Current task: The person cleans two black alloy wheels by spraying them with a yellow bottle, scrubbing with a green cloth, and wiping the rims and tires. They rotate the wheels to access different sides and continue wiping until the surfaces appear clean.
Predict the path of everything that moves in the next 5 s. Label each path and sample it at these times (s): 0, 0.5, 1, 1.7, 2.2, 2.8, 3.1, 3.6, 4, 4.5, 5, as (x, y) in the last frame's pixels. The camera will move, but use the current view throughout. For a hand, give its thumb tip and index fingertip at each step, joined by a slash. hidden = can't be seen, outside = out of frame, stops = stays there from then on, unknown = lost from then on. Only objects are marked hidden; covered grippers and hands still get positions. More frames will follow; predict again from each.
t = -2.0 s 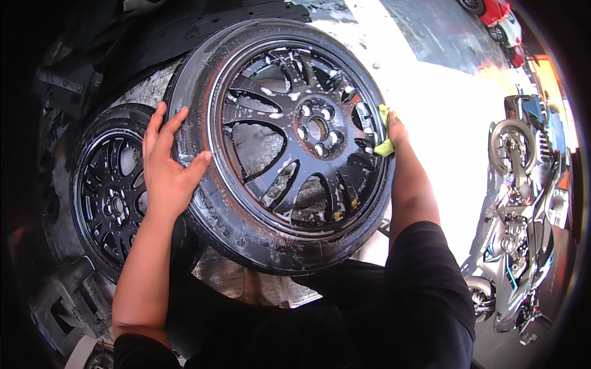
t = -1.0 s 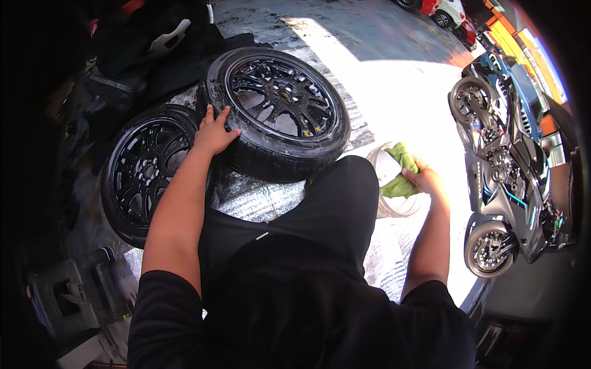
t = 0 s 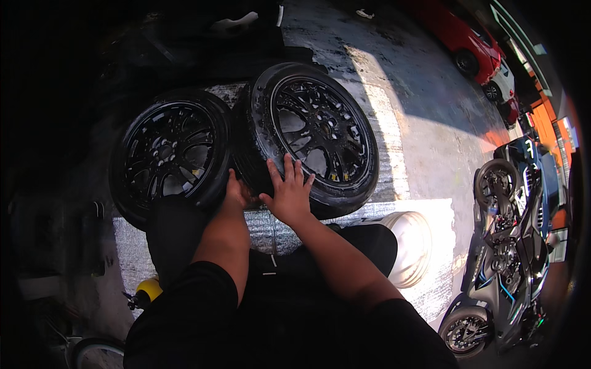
black alloy wheel with tire: (309, 137) (309, 124) (355, 93) (369, 88) (340, 72) (295, 73) (269, 80) (287, 88) (330, 92) (351, 103) (364, 114)
left hand: (225, 168)/(246, 174) (233, 151)/(254, 149) (330, 97)/(321, 111) (370, 19)/(355, 20) (291, 48)/(270, 54) (275, 96)/(242, 69) (253, 139)/(223, 112) (261, 153)/(241, 118) (282, 95)/(287, 66) (328, 31)/(321, 27) (336, 22)/(330, 27)
right hand: (262, 197)/(267, 159) (285, 162)/(302, 130) (400, 84)/(406, 83) (419, 58)/(422, 54) (349, 15)/(357, 9) (242, 39)/(246, 25) (251, 11)/(259, 9) (312, 22)/(317, 13) (399, 49)/(398, 53) (424, 80)/(444, 83) (431, 90)/(443, 92)

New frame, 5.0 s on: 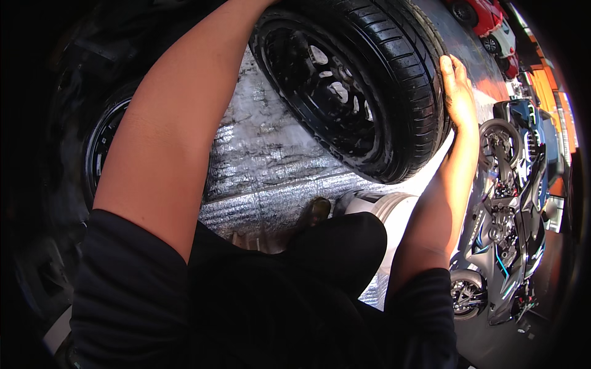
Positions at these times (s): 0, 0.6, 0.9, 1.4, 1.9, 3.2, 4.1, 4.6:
black alloy wheel with tire: (356, 83) (378, 139) (363, 130) (314, 82) (286, 58) (315, 47) (289, 55) (284, 54)
yellow pump spray bottle: hidden hidden hidden hidden hidden (160, 296) (160, 289) (93, 281)
left hand: outside outside (326, 14)/outside (237, 77)/(195, 55) (215, 50)/(195, 15) (141, 305)/(143, 308) (139, 296)/(149, 292) (80, 329)/(93, 322)
right hand: (449, 62)/(460, 61) (451, 159)/(462, 149) (446, 142)/(457, 117) (412, 18)/(402, 16) outside outside/(417, 12) (410, 13)/(420, 25) (393, 6)/(404, 19)

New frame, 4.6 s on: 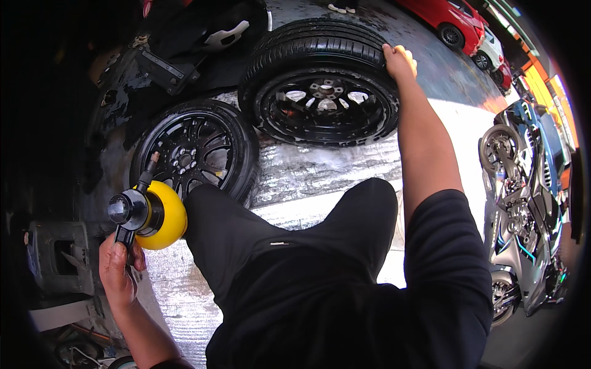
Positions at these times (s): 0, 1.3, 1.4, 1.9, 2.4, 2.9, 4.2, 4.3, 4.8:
yellow pump spray bottle: (151, 214) (281, 183) (285, 174) (328, 170) (300, 187) (327, 160) (289, 188) (285, 181) (308, 160)
left hand: (117, 240)/(134, 246) (262, 170)/(273, 181) (270, 170)/(280, 181) (342, 167)/(335, 180) (323, 176)/(319, 186) (328, 161)/(328, 172) (292, 171)/(296, 179) (288, 167)/(293, 174) (308, 165)/(306, 169)

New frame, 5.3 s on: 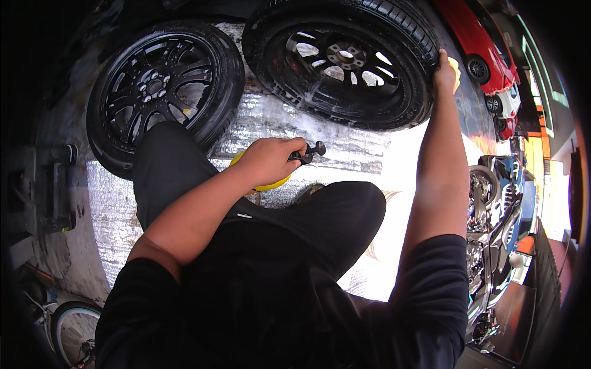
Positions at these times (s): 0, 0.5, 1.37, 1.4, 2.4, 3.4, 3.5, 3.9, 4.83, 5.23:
black alloy wheel with tire: (342, 60) (343, 57) (344, 61) (340, 56) (355, 60) (369, 72) (368, 71) (369, 64) (384, 63) (355, 60)
green cloth: hidden hidden hidden hidden (392, 221) (399, 215) (414, 191) (298, 46) (343, 84) hidden
yellow pump spray bottle: (272, 169) (274, 113) (128, 248) (129, 254) hidden (181, 218) (181, 218) (181, 218) hidden hidden
left hand: (297, 164)/(300, 146) (268, 99)/(261, 59) (108, 245)/(102, 254) (114, 253)/(107, 260) outside (419, 18)/(415, 5) (418, 18)/(415, 5) (427, 25)/(422, 11) (423, 19)/(416, 11) outside
right hand: (440, 49)/(442, 59) (439, 50)/(441, 59) (439, 53)/(438, 61) (440, 54)/(440, 62) (425, 151)/(421, 147) (398, 214)/(393, 212) (412, 194)/(405, 188) (322, 41)/(313, 34) (328, 89)/(339, 81) (338, 24)/(335, 9)

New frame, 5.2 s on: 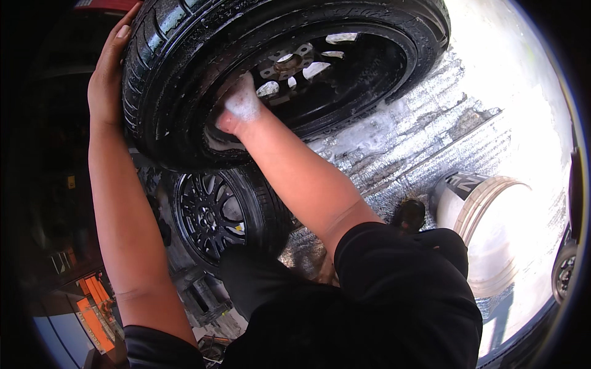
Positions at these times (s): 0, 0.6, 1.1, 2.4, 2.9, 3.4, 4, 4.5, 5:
black alloy wheel with tire: (282, 69) (276, 74) (286, 67) (287, 61) (282, 74) (298, 58) (280, 56) (292, 59) (285, 64)
green cloth: hidden hidden hidden (320, 92) (339, 102) (228, 80) (285, 37) (238, 36) (403, 50)
left hand: (121, 25)/(139, 8) (128, 12)/outside (112, 24)/(134, 9) outside outside (141, 3)/outside (135, 17)/outside (137, 0)/outside (135, 1)/outside
right hand: (228, 53)/(202, 53) (342, 5)/outside (268, 36)/(239, 19) (307, 128)/(311, 106) (340, 125)/(344, 103) (236, 75)/(262, 50) (342, 25)/(324, 11) (281, 18)/(275, 17) (367, 57)/(377, 33)

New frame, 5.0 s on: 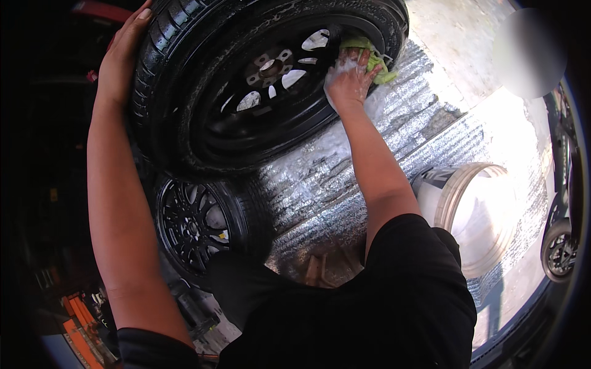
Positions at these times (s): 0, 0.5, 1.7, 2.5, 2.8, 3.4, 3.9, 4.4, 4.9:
black alloy wheel with tire: (263, 76) (262, 78) (251, 78) (248, 86) (247, 79) (235, 86) (249, 82) stops
green cloth: (368, 57) (255, 112) (283, 40) (246, 46) (286, 67) (259, 38) (282, 44) (213, 59) (208, 68)
left hand: (138, 12)/(152, 1) (125, 18)/(143, 9) (116, 34)/(131, 24) (118, 32)/(131, 23) (114, 31)/(129, 21) (109, 33)/(128, 27) (124, 19)/(137, 15) (119, 21)/(135, 14) (114, 25)/(126, 21)
right hand: (337, 68)/(346, 45) (213, 118)/(221, 109) (257, 42)/(285, 41) (233, 64)/(243, 45) (281, 56)/(280, 63) (223, 53)/(231, 30) (274, 57)/(281, 45) (194, 73)/(203, 63) (212, 82)/(209, 74)

